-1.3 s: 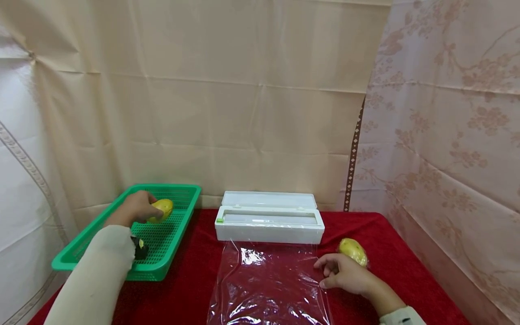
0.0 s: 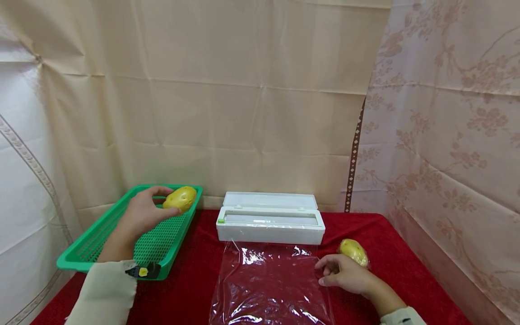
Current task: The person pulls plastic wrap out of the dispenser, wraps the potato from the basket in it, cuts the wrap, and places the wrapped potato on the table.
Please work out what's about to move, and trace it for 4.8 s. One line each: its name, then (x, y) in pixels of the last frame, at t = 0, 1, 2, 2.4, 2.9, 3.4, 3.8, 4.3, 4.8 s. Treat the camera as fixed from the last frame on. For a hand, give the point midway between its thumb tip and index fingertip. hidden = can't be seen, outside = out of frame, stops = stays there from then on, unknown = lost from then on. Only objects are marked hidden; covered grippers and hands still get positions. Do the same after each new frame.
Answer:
yellow potato: (180, 200) (220, 225) (263, 278) (270, 294) (274, 295) stops
left hand: (179, 202) (217, 229) (257, 281) (264, 295) (268, 296) (271, 293) (272, 292) (247, 303) outside
right hand: (318, 276) (318, 275) (318, 273) (318, 273) (318, 273) (318, 273) (318, 272) (315, 286) outside

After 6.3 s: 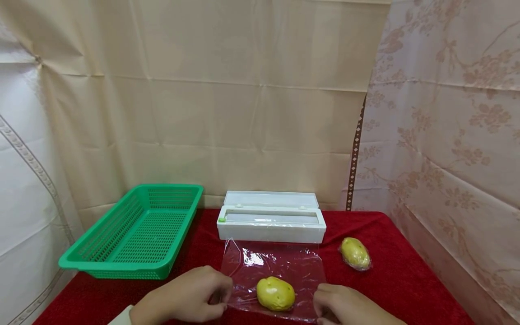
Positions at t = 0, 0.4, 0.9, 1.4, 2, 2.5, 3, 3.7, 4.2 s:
yellow potato: (275, 294) (275, 294) (275, 294) (275, 294) (275, 294) (275, 286) stops
clear plastic wrap sheet: (273, 281) (274, 279) (273, 275) (273, 274) (273, 273) stops
left hand: (227, 307) (228, 301) (230, 289) (227, 285) (227, 286) (230, 281) (236, 282) (238, 284) (234, 291)
right hand: (318, 322) (313, 324) (312, 299) (312, 305) (315, 298) (311, 289) (305, 284) (303, 284) (304, 290)

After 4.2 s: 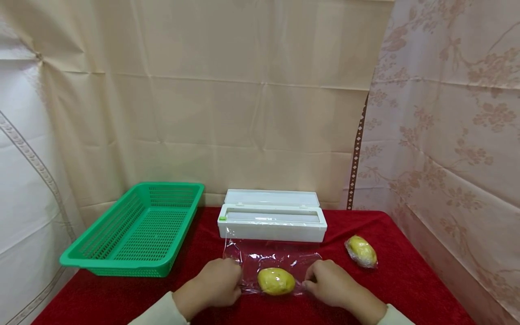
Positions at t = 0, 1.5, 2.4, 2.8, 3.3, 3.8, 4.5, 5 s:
yellow potato: (276, 282) (277, 290) (276, 291) (275, 290) (275, 283) (276, 278) (275, 273) (275, 269)
clear plastic wrap sheet: (273, 269) (272, 274) (271, 265) (272, 267) (274, 264) (276, 262) (275, 259) (276, 256)
left hand: (235, 290) (241, 295) (271, 293) (271, 290) (270, 279) (268, 268) (270, 262) (272, 263)
right hand: (305, 289) (306, 294) (288, 295) (289, 289) (289, 279) (287, 282) (285, 272) (285, 269)

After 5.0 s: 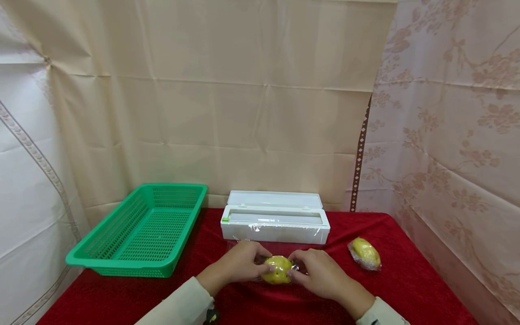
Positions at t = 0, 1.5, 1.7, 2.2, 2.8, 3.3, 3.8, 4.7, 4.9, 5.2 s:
yellow potato: (277, 270) (275, 260) (274, 261) (263, 259) stops
clear plastic wrap sheet: (277, 256) (275, 253) (274, 254) (242, 256) stops
small green cutter slider: (226, 219) (226, 219) (226, 219) (226, 219) (226, 219) (226, 219) (227, 219) (231, 220) (234, 220) (238, 221)
left hand: (275, 265) (269, 262) (270, 260) (247, 225) (232, 220) stops
right hand: (288, 270) (285, 267) (285, 266) (281, 249) (257, 228) (233, 219) (227, 218) (231, 220) (235, 220) (238, 220)

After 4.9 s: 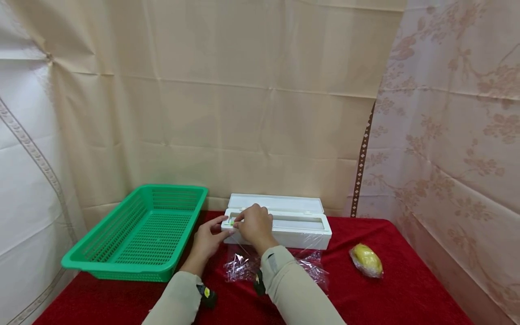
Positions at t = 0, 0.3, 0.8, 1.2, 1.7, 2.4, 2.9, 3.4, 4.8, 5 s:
small green cutter slider: (236, 224) (239, 225) (241, 225) (244, 225) (250, 225) (262, 226) (270, 226) (275, 226) (307, 228) (312, 229)
right hand: (235, 224) (238, 224) (241, 224) (246, 224) (252, 224) (263, 225) (271, 226) (277, 227) (310, 228) (315, 229)

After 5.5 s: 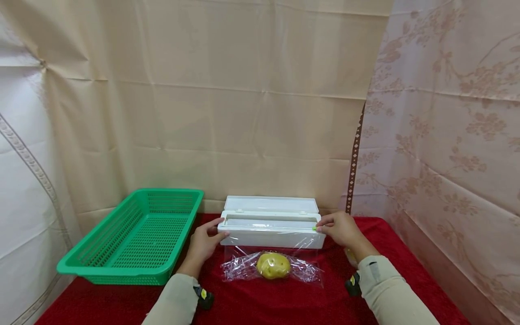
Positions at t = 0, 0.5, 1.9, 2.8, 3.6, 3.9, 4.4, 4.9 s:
left hand: (226, 225) (227, 225) (228, 228) (226, 242) (225, 266) (225, 268) (228, 257) (255, 266)
right hand: (317, 229) (319, 229) (312, 233) (320, 249) (321, 274) (318, 275) (319, 268) (291, 245)

